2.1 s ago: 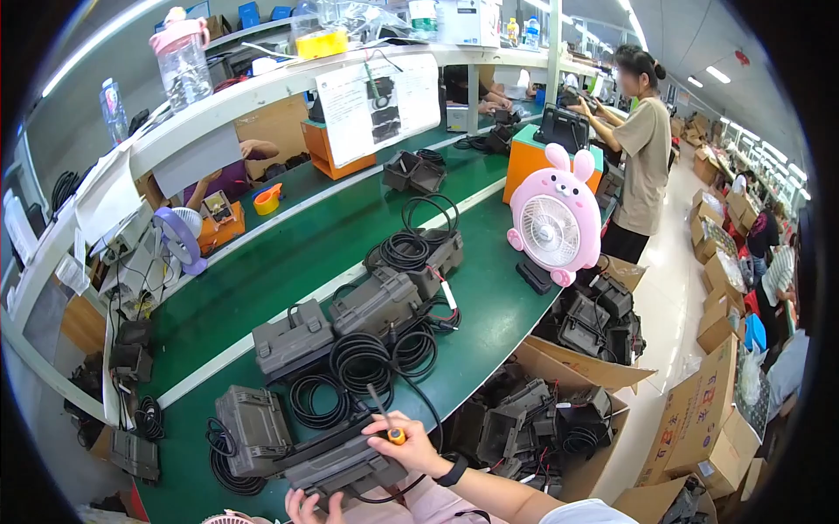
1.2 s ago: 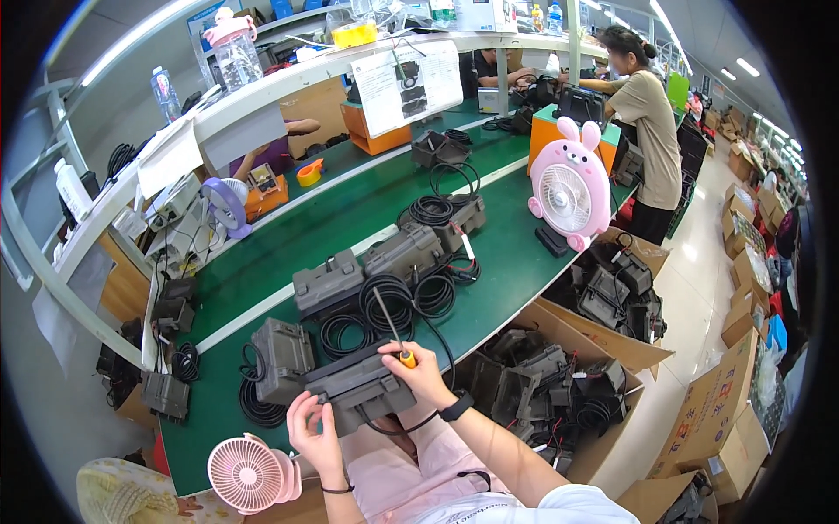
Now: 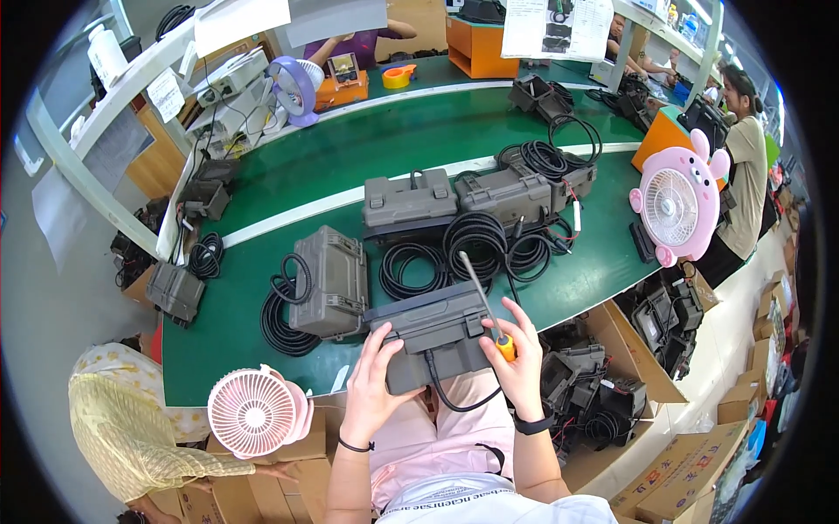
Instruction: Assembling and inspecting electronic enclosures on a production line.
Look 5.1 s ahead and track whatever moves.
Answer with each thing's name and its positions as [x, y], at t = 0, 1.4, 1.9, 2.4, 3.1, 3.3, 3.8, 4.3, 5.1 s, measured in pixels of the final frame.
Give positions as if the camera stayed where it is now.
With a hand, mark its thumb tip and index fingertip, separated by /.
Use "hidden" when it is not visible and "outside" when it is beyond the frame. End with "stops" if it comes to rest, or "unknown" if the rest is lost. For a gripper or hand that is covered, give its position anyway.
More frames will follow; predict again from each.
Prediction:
yellow-handled screwdriver: [498, 333] [462, 362] [529, 366] [529, 380] [500, 406] [502, 404] [493, 404] [493, 407] [469, 424]
left hand: [420, 387]/[399, 342] [417, 383]/[400, 336] [423, 367]/[416, 332] [454, 331]/[457, 304] [408, 352]/[396, 337] [408, 355]/[394, 340] [410, 358]/[395, 341] [402, 354]/[390, 338] [400, 357]/[388, 342]
right hand: [480, 343]/[490, 323] [461, 367]/[472, 321] [504, 372]/[518, 361] [531, 399]/[535, 371] [509, 422]/[501, 409] [511, 420]/[498, 409] [504, 421]/[495, 408] [505, 424]/[497, 405] [480, 440]/[470, 417]

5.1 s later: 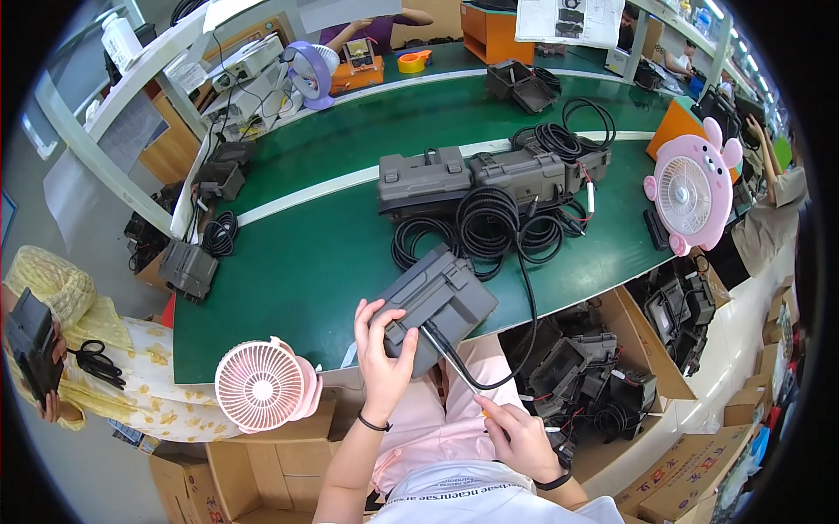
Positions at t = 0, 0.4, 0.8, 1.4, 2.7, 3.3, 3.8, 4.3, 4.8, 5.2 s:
yellow-handled screwdriver: [478, 403] [489, 399] [551, 274] [542, 281] [466, 367] [483, 332] [484, 316] [483, 310] [472, 331] [441, 370]
gray latched enclosure: [435, 305] [421, 314] [424, 325] [327, 279] [330, 262] stops
coiled black cable: [488, 221] [488, 221] [488, 221] [488, 221] [401, 325] [387, 343] [397, 348] [407, 349] [420, 361] [448, 377]
left hand: [412, 332]/[400, 316] [403, 339]/[379, 320] [396, 358]/[347, 322] [307, 316]/[284, 320] [437, 346]/[416, 317] [374, 359]/[384, 354] [436, 389]/[419, 365] [445, 395]/[439, 372] [438, 377]/[424, 361] [442, 401]/[435, 378]
right hand: [489, 421]/[480, 397] [498, 421]/[488, 390] [538, 286]/[551, 269] [518, 282]/[543, 271] [447, 380]/[464, 361] [460, 350]/[470, 330] [459, 340]/[470, 314] [458, 336]/[467, 310] [444, 360]/[458, 331] [433, 392]/[439, 364]

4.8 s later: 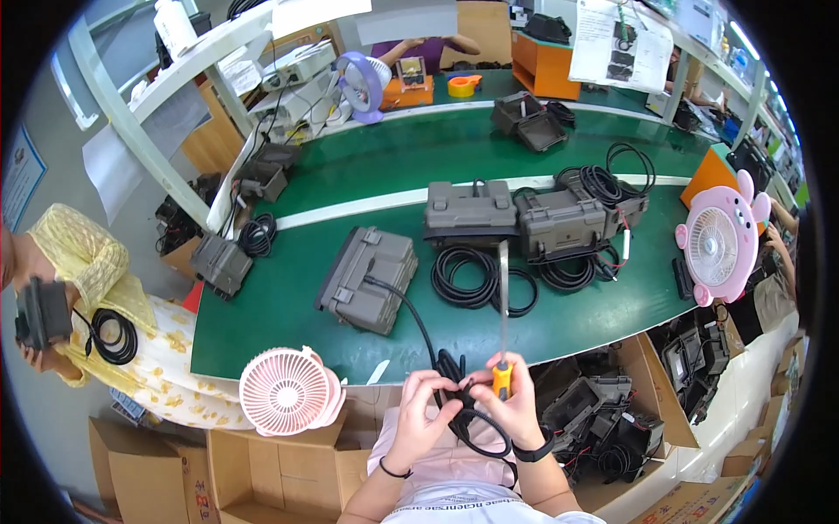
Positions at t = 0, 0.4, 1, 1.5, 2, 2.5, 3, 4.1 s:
yellow-handled screwdriver: [502, 364] [467, 398] [464, 412] [467, 407] [499, 415] [471, 432] [467, 427] [498, 351]
coiled black cable: [456, 390] [465, 405] [468, 442] [470, 435] [490, 437] [458, 453] [458, 430] [455, 406]
left hand: [462, 405]/[451, 388] [461, 427]/[458, 404] [456, 437]/[456, 427] [469, 437]/[470, 418] [485, 446]/[486, 431] [464, 462]/[449, 451] [470, 443]/[468, 428] [455, 432]/[425, 395]
right hand: [472, 389]/[488, 363] [456, 418]/[467, 392] [463, 440]/[453, 413] [456, 436]/[460, 398] [482, 444]/[490, 415] [468, 456]/[464, 432] [459, 441]/[462, 421] [475, 379]/[488, 348]

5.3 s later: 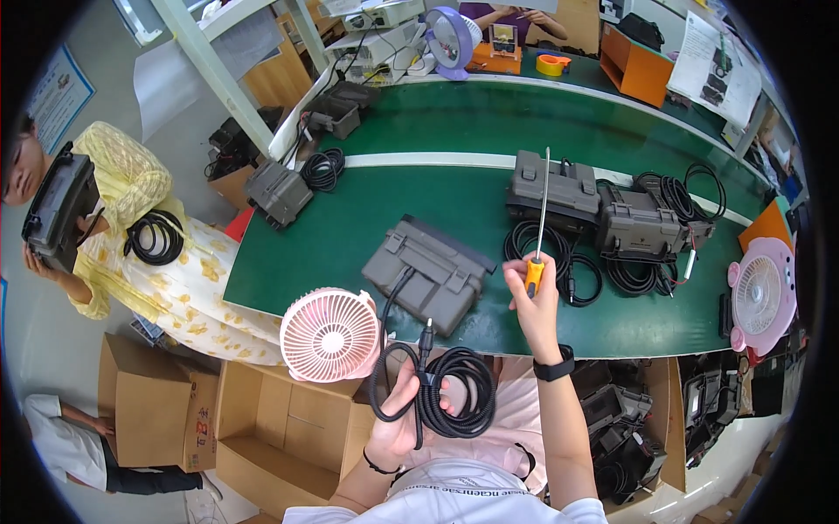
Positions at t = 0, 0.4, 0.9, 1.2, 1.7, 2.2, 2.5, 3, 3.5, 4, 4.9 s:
yellow-handled screwdriver: [536, 262] [502, 263] [563, 352] [548, 362] [612, 370] [593, 350] [587, 349] [515, 292] hidden hidden hidden
gray latched enclosure: [427, 275] [426, 277] [482, 339] [476, 353] [474, 384] [470, 401] [460, 402] [438, 445] outside outside outside
coiled black cable: [452, 390] [422, 385] [444, 375] [433, 378] [400, 404] [394, 417] [387, 419] hidden hidden hidden outside
left hand: [415, 382]/[428, 359] [426, 387]/[404, 352] [451, 370]/[435, 346] [444, 382]/[426, 350] [403, 388]/[446, 365] [392, 402]/[441, 377] [382, 404]/[433, 379] [403, 454]/[429, 393] outside outside outside
right hand: [506, 272]/[522, 258] [462, 289]/[495, 264] [513, 385]/[551, 351] [498, 406]/[538, 372] [577, 376]/[592, 371] [572, 352]/[578, 349] [567, 351]/[571, 346] [502, 304]/[499, 299] [462, 290]/[461, 282] [471, 271]/[464, 277] [506, 243]/[490, 228]

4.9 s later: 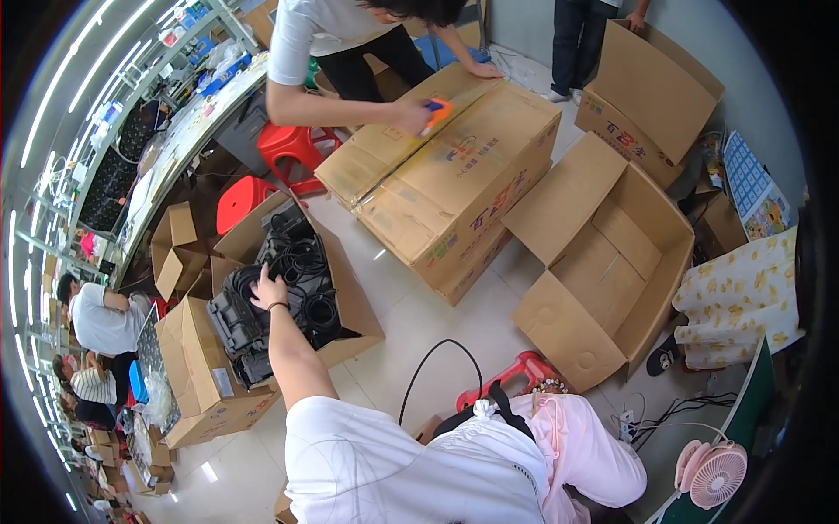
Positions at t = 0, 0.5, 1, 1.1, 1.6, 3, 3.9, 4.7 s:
gray latched enclosure: [244, 301] [236, 330] hidden hidden hidden hidden hidden hidden
coiled black cable: [249, 286] [260, 313] hidden hidden hidden hidden hidden hidden
left hand: [276, 277]/[262, 266] [269, 319]/[261, 325] [314, 332]/[313, 333] [333, 323]/[330, 323] [639, 378]/[641, 384] unknown

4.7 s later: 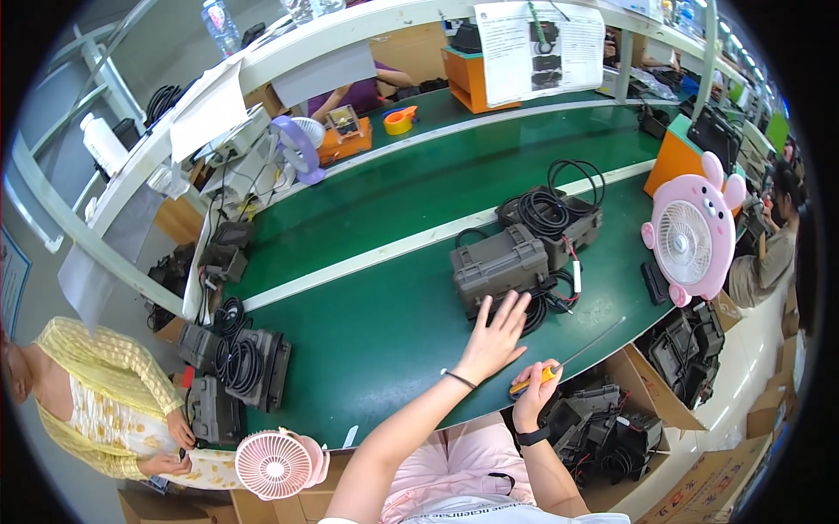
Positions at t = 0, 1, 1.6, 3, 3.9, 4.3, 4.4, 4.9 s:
gray latched enclosure with coiled cable: [499, 267] [329, 294] [303, 322] [288, 320] stops
open gray enclosure with red wire: [225, 254] [225, 254] [225, 254] [226, 257] [306, 232] [290, 240] [301, 252] [312, 251]
left hand: [521, 346]/[516, 320] [305, 297]/[304, 298] [288, 282]/[255, 269] [239, 275]/[222, 260] [300, 223]/[297, 219] [283, 236]/[280, 231] [293, 244]/[290, 240] [244, 241]/[245, 239]
right hand: [537, 364]/[540, 366] [528, 362]/[533, 362] [525, 361]/[530, 364] [533, 383]/[539, 385] [530, 365]/[535, 369] [527, 357]/[530, 363] [528, 357]/[530, 363] [534, 365]/[540, 370]

